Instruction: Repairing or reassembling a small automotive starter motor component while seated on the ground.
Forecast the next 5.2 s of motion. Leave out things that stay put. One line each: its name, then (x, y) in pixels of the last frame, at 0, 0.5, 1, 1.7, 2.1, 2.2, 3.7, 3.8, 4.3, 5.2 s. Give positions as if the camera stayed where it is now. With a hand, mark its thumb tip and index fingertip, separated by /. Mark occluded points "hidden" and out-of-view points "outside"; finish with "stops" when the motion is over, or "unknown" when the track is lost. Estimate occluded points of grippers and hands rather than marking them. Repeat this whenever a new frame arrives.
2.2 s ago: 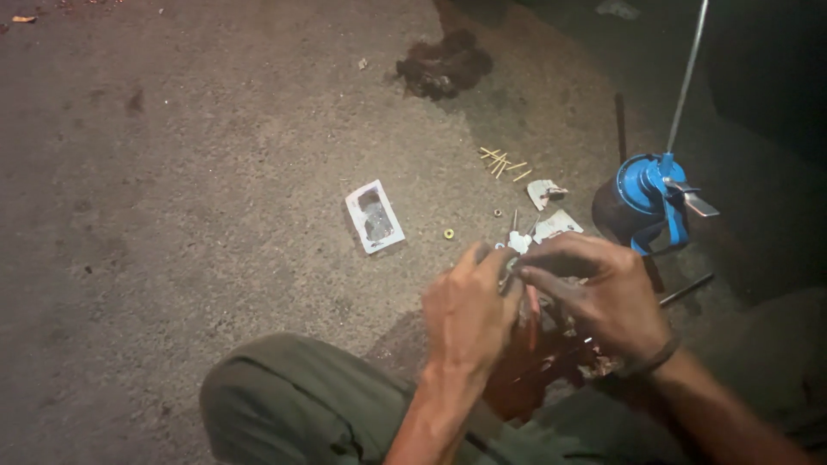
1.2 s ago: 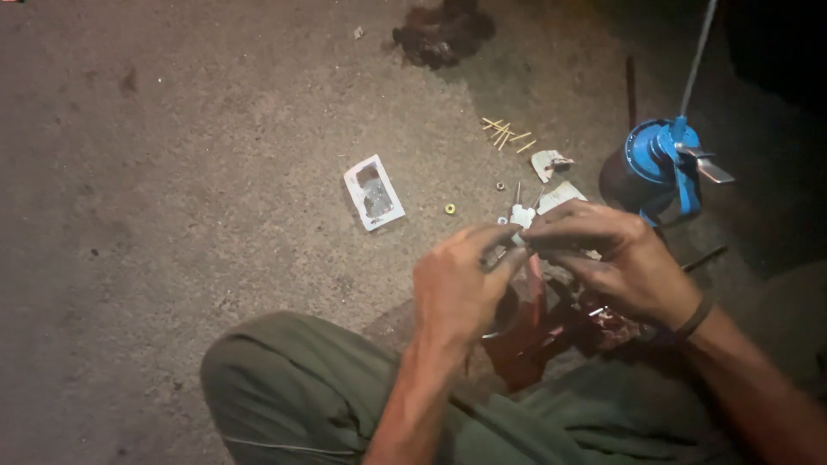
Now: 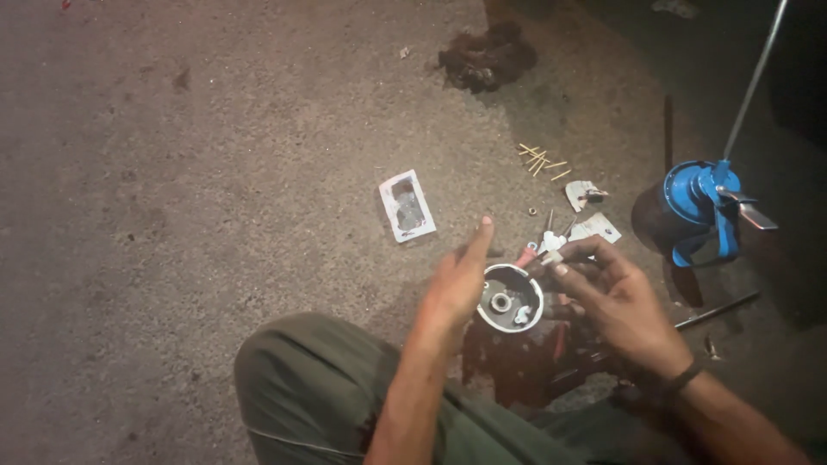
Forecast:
round metal starter motor end housing: (509, 298) (542, 270) (540, 273) (550, 282) (595, 263) (595, 264) (438, 218) (442, 218) (482, 223) (491, 235)
terminal stud with white insulator: (549, 260) (585, 227) (548, 257) (562, 252) (568, 250) (575, 247) (449, 207) (455, 208) (498, 218) (514, 231)
left hand: (486, 226)/(504, 257) (534, 286)/(525, 237) (537, 279)/(520, 248) (559, 287)/(545, 254) (516, 237)/(534, 247) (534, 237)/(552, 244) (419, 199)/(432, 195) (424, 199)/(437, 197) (470, 205)/(478, 203) (487, 216)/(498, 218)
right hand: (563, 273)/(558, 259) (587, 243)/(593, 229) (554, 272)/(563, 260) (577, 291)/(553, 266) (596, 250)/(568, 254) (609, 243)/(577, 248) (492, 275)/(494, 257) (510, 255)/(511, 234) (537, 221)/(536, 204) (511, 242)/(515, 215)

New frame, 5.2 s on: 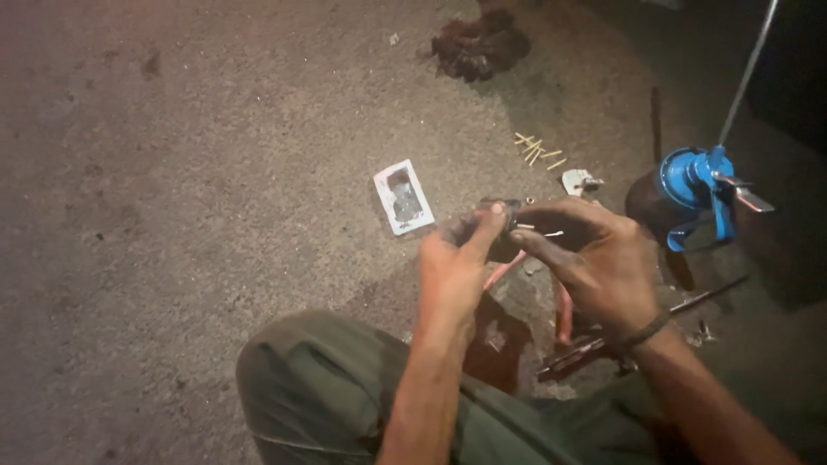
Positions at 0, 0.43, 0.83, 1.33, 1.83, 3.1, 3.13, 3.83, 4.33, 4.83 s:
round metal starter motor end housing: (499, 230) (456, 202) (459, 207) (474, 215) (480, 216) (479, 219) (480, 218) (487, 224) (499, 228) (501, 224)
terminal stud with white insulator: (522, 226) (458, 190) (464, 194) (480, 198) (483, 195) (483, 202) (484, 200) (497, 211) (518, 221) (519, 218)
small metal nut: (529, 206) (529, 206) (529, 206) (529, 206) hidden hidden hidden (496, 216) (522, 224) (521, 221)
small silver washer: (531, 238) (531, 238) (531, 238) (509, 222) (479, 199) hidden hidden hidden hidden hidden
left hand: (496, 210)/(504, 213) (423, 194)/(437, 186) (428, 195)/(441, 190) (443, 200)/(455, 197) (453, 196)/(477, 200) (449, 198)/(470, 199) (449, 198)/(469, 199) (465, 201)/(483, 204) (485, 205)/(501, 213) (485, 199)/(500, 210)
right hand: (522, 237)/(525, 209) (621, 203)/(620, 189) (543, 245)/(538, 230) (538, 238)/(546, 231) (506, 202)/(497, 189) (540, 214)/(543, 206) (542, 214)/(544, 206) (500, 227)/(496, 205) (534, 206)/(531, 234) (514, 267)/(529, 252)

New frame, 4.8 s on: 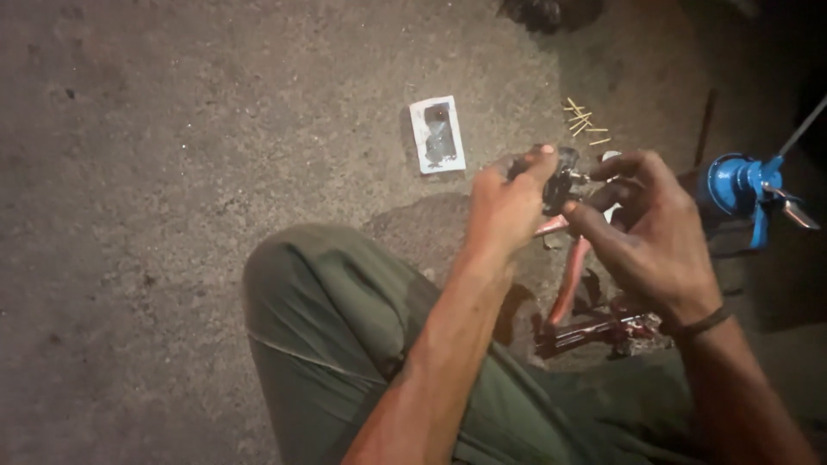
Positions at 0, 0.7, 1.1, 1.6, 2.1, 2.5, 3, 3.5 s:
left hand: (548, 149)/(556, 165) (549, 144)/(555, 158) (547, 138)/(559, 154) (556, 147)/(566, 163) (563, 146)/(566, 162) (561, 147)/(564, 163) (563, 147)/(562, 161) (581, 155)/(571, 169)
right hand: (565, 225)/(579, 214) (571, 228)/(577, 199) (583, 210)/(581, 184) (578, 183)/(589, 182) (590, 181)/(590, 185) (595, 157)/(584, 178) (584, 173)/(585, 191) (612, 164)/(604, 185)

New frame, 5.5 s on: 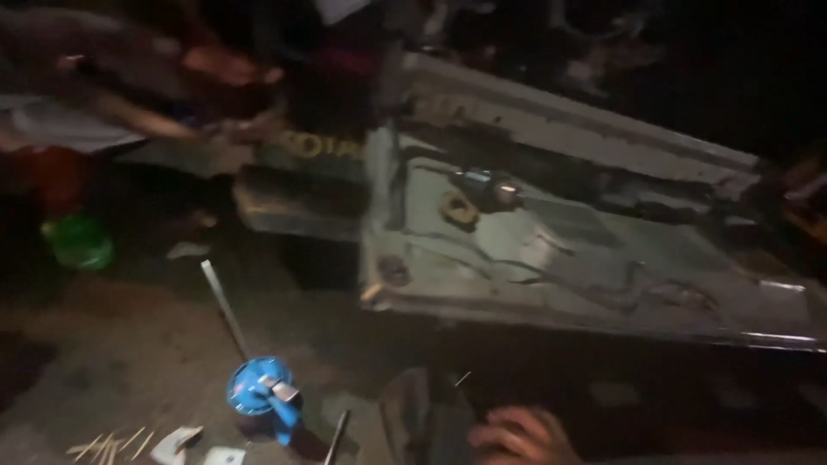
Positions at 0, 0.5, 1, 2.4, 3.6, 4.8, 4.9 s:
right hand: (504, 447)/(491, 429) (578, 420)/(577, 409) (549, 390)/(549, 386) outside outside outside outside

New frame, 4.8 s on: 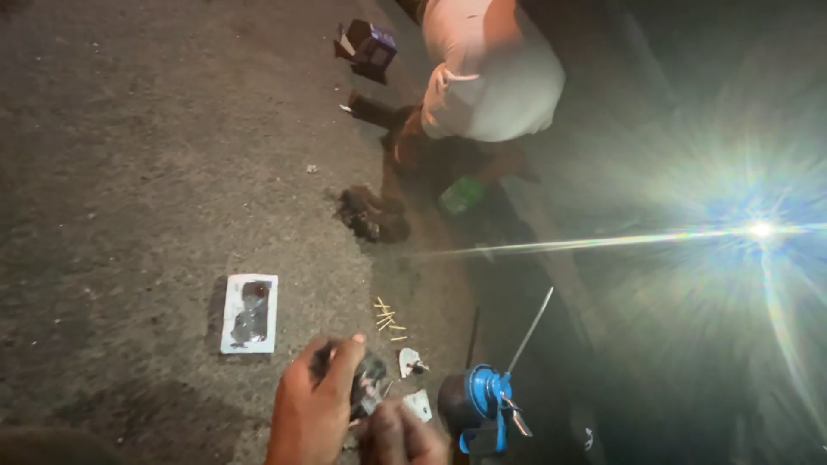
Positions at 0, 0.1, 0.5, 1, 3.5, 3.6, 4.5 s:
round metal starter motor end housing: (359, 378) (361, 374) (364, 392) (387, 380) hidden (422, 413) (441, 442)
small steel spanner: (373, 400) (378, 399) (375, 407) (403, 398) hidden hidden hidden
left hand: (357, 340)/(361, 363) (359, 337)/(359, 363) (365, 348)/(360, 379) (396, 347)/(386, 367) unknown
right hand: (391, 407)/(379, 418) (394, 410)/(378, 426) (387, 413)/(373, 436) (416, 408)/(409, 415) unknown

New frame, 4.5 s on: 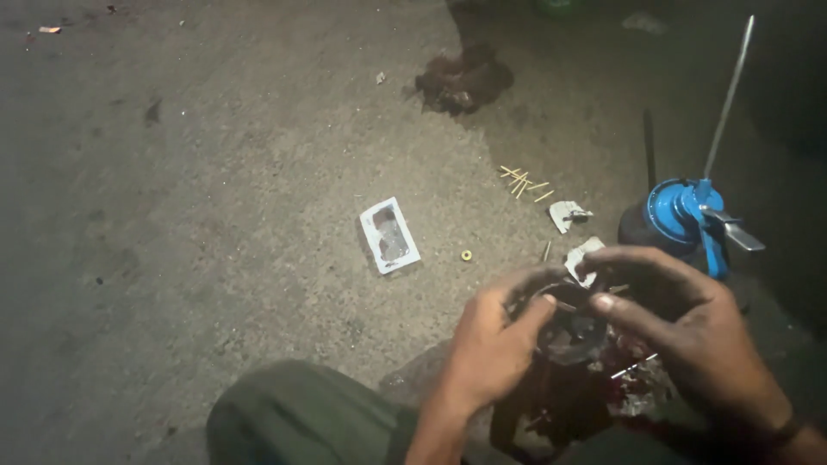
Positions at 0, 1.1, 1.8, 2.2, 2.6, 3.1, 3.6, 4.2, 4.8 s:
round metal starter motor end housing: (569, 323) (558, 292) (557, 292) (544, 305) (542, 308) (535, 311) (531, 297) (529, 295) (537, 294)
left hand: (547, 297)/(558, 272) (546, 280)/(533, 255) (540, 291)/(536, 260) (528, 299)/(530, 275) (528, 294)/(532, 272) (524, 296)/(527, 273) (515, 285)/(503, 265) (513, 281)/(502, 263) (531, 295)/(510, 273)
right hand: (605, 303)/(591, 265) (560, 301)/(560, 263) (562, 305)/(560, 256) (559, 313)/(561, 285) (559, 313)/(544, 287) (557, 317)/(543, 298) (559, 320)/(551, 285) (557, 338)/(540, 307) unknown

